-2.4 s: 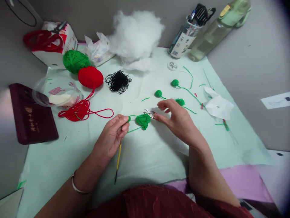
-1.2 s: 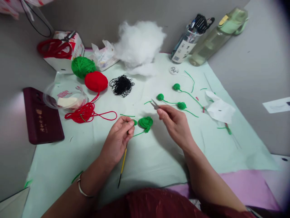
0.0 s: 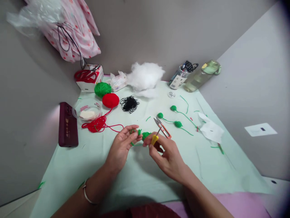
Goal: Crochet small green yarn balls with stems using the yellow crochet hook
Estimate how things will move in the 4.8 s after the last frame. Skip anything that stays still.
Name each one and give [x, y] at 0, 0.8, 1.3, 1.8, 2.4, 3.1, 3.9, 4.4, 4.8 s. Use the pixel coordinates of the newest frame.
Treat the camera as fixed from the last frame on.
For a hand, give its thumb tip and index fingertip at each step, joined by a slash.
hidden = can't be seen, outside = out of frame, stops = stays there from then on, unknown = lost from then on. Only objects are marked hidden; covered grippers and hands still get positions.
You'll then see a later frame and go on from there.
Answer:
yellow crochet hook: [155, 140] [160, 136] [170, 132] [168, 133] [159, 137] [171, 135] [202, 136] [228, 137] [216, 138]
small green crochet piece: [138, 132] [143, 133] [136, 129] [138, 130] [144, 133] [151, 137] [211, 125] [210, 131] [195, 138]
small loose green yarn bundle: [146, 136] [146, 136] [146, 136] [146, 136] [146, 136] [146, 136] [105, 146] [79, 153] [113, 130]
left hand: [140, 131]/[137, 128] [146, 133]/[144, 127] [141, 127]/[134, 129] [142, 128]/[135, 131] [145, 132]/[144, 134] [134, 125]/[133, 124] [125, 95]/[131, 100] [83, 155]/[85, 149] unknown
right hand: [149, 145]/[146, 149] [144, 132]/[145, 131] [169, 127]/[150, 130] [162, 128]/[146, 131] [144, 133]/[139, 129] [151, 136]/[155, 133] [210, 124]/[214, 123] [209, 128]/[213, 131] [196, 135]/[198, 136]

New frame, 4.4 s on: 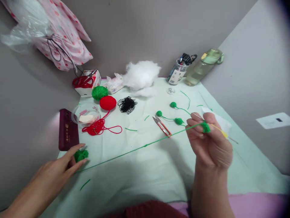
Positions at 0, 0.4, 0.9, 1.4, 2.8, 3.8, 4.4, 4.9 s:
yellow crochet hook: [222, 132] [206, 134] [182, 140] [173, 144] [167, 133] [161, 133] [165, 125] [165, 126]
small green crochet piece: [205, 127] [188, 135] [159, 138] [151, 133] [144, 134] stops
small loose green yarn bundle: [81, 156] [113, 131] [144, 107] stops
right hand: [202, 124]/[209, 127] [187, 132]/[192, 133] [158, 135]/[163, 135] [153, 132]/[155, 134] [149, 129]/[149, 128] [145, 132]/[143, 130] [152, 124]/[148, 127] [152, 126]/[147, 128]

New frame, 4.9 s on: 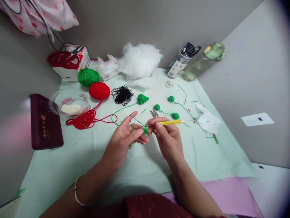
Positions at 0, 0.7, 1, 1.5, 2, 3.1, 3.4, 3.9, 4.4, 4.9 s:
yellow crochet hook: [171, 122] [174, 120] [181, 126] [172, 125] [173, 129] [180, 125] [178, 126] [178, 127] [175, 128] [170, 149]
small green crochet piece: [145, 130] [143, 132] [144, 131] [146, 132] [145, 130] [143, 134] [143, 134] [144, 136] [144, 141] [145, 132]
left hand: [145, 128]/[138, 112] [144, 126]/[139, 112] [144, 126]/[138, 110] [146, 128]/[136, 111] [147, 129]/[135, 110] [146, 129]/[138, 114] [146, 130]/[137, 112] [146, 134]/[135, 108] [148, 141]/[135, 108] [146, 130]/[130, 109]
right hand: [155, 122]/[150, 124] [162, 121]/[156, 126] [162, 127]/[154, 129] [159, 126]/[154, 130] [154, 128]/[150, 127] [164, 125]/[157, 127] [161, 126]/[154, 129] [160, 127]/[152, 131] [155, 131]/[149, 137] [151, 132]/[144, 129]

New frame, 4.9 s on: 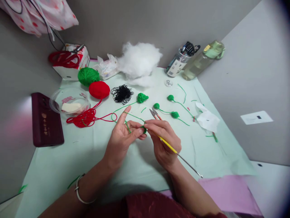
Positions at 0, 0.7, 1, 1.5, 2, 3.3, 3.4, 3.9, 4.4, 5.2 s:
yellow crochet hook: [169, 146] [174, 120] [180, 123] [182, 141] [174, 149] [174, 123] [170, 125] [171, 124] [178, 122] [180, 125]
left hand: [146, 127]/[129, 107] [145, 127]/[133, 108] [145, 127]/[134, 109] [147, 128]/[134, 108] [148, 132]/[137, 110] [145, 127]/[143, 114] [147, 128]/[143, 115] [146, 130]/[139, 111] [145, 126]/[142, 113] [145, 126]/[143, 113]
right hand: [150, 129]/[143, 126] [161, 121]/[156, 125] [162, 125]/[155, 129] [157, 133]/[148, 134] [152, 134]/[142, 133] [159, 123]/[152, 125] [155, 125]/[149, 126] [155, 124]/[151, 125] [161, 123]/[155, 126] [161, 125]/[153, 126]

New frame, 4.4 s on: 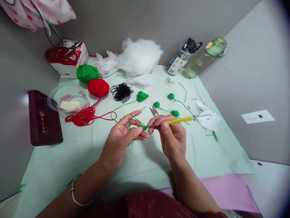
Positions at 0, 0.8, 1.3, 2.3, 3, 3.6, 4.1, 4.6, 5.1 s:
yellow crochet hook: [179, 121] [181, 124] [180, 122] [173, 119] [158, 158] [181, 127] [159, 149] [174, 122] [172, 117]
left hand: [145, 125]/[141, 112] [145, 125]/[142, 111] [143, 124]/[140, 110] [146, 127]/[144, 113] [147, 130]/[142, 113] [141, 125]/[141, 112] [146, 125]/[146, 116] [147, 127]/[144, 114] [145, 125]/[148, 115]
right hand: [161, 122]/[155, 125] [161, 124]/[153, 125] [164, 122]/[157, 125] [158, 120]/[152, 123] [147, 135]/[138, 132] [162, 124]/[155, 126] [149, 129]/[142, 126] [156, 122]/[151, 123] [161, 118]/[156, 123]

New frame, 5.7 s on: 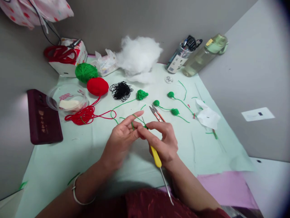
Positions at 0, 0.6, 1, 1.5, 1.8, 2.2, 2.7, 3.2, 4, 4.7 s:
yellow crochet hook: [156, 156] [159, 148] [171, 122] [178, 126] [178, 143] [181, 136] [163, 145] [172, 117] [170, 142] [173, 123]
left hand: [146, 127]/[143, 112] [145, 124]/[144, 113] [145, 124]/[145, 114] [141, 124]/[142, 113] [142, 126]/[140, 111] [144, 125]/[148, 117] [145, 123]/[146, 116] stops
right hand: [147, 133]/[138, 131] [148, 128]/[142, 124] [154, 121]/[148, 122] [159, 124]/[151, 125] [154, 132]/[145, 131] [156, 129]/[147, 127] [151, 128]/[143, 125] [158, 118]/[151, 121] [151, 129]/[143, 127] [156, 122]/[148, 123]

